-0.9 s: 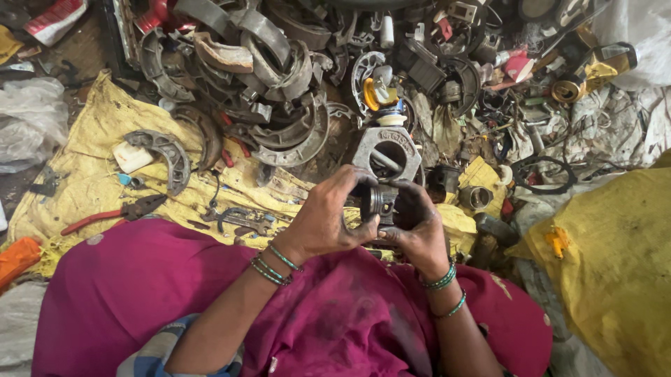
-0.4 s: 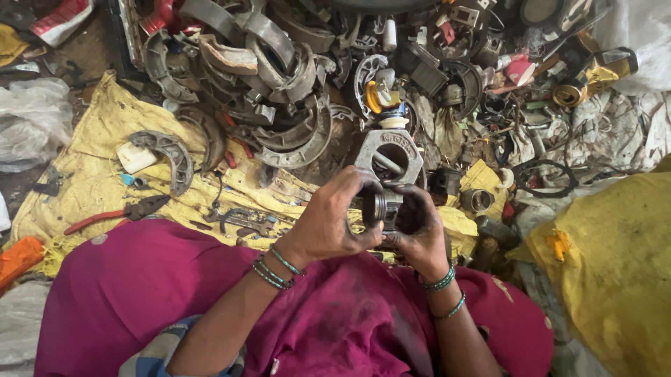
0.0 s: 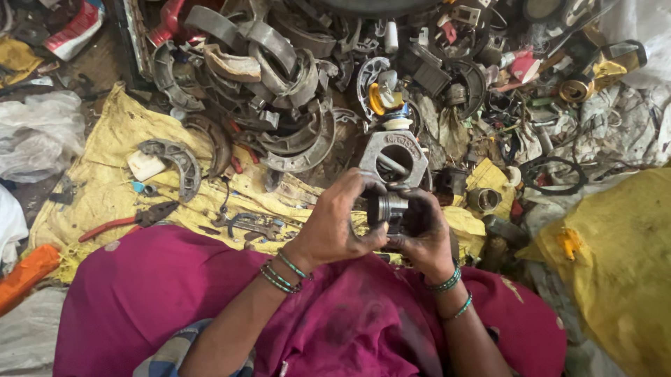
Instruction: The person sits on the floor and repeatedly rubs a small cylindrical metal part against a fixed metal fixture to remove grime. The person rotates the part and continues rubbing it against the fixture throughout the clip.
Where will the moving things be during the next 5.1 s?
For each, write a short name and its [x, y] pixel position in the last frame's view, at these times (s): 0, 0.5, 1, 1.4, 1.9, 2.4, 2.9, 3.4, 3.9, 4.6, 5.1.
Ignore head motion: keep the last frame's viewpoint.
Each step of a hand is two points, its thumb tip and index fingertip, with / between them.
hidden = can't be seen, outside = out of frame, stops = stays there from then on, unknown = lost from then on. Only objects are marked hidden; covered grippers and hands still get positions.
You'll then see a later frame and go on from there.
small dark cylindrical metal piston: [390, 209] [391, 203] [394, 210] [400, 198] [398, 205] [427, 196] [415, 200] [412, 203] [407, 216] [395, 226] [391, 227]
left hand: [388, 227]/[380, 188] [382, 215]/[382, 183] [390, 235]/[389, 183] [378, 221]/[384, 170] [360, 187]/[353, 165] [361, 191]/[355, 169] [365, 194]/[357, 173] [368, 198]/[362, 177] [385, 237]/[406, 201] [387, 249]/[396, 201] [384, 250]/[389, 198]
right hand: [387, 239]/[406, 193] [383, 240]/[405, 198] [383, 231]/[406, 191] [387, 217]/[401, 177] [385, 212]/[406, 184] [405, 202]/[433, 181] [406, 203]/[433, 178] [399, 211]/[426, 180] [429, 199]/[408, 190] [413, 205]/[397, 200] [405, 208]/[392, 202]

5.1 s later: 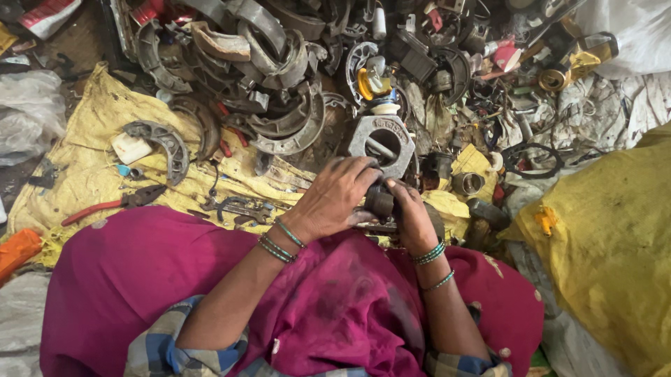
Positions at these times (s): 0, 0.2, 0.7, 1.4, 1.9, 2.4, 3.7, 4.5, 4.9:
small dark cylindrical metal piston: [381, 201] [379, 201] [376, 201] [382, 201] [393, 187] [404, 187] [429, 173] [409, 170] [371, 177]
left hand: [374, 222]/[378, 171] [373, 221]/[377, 170] [368, 219]/[377, 173] [371, 216]/[372, 193] [380, 206]/[372, 196] [380, 199]/[373, 194] [361, 191]/[355, 178] [343, 148]/[342, 102] [362, 206]/[361, 155]
right hand: [394, 184]/[381, 179] [390, 183]/[378, 180] [389, 184]/[377, 179] [396, 183]/[380, 182] [411, 177]/[390, 173] [428, 175]/[406, 170] [455, 171]/[438, 154] [388, 177]/[418, 156] [389, 189]/[392, 162]

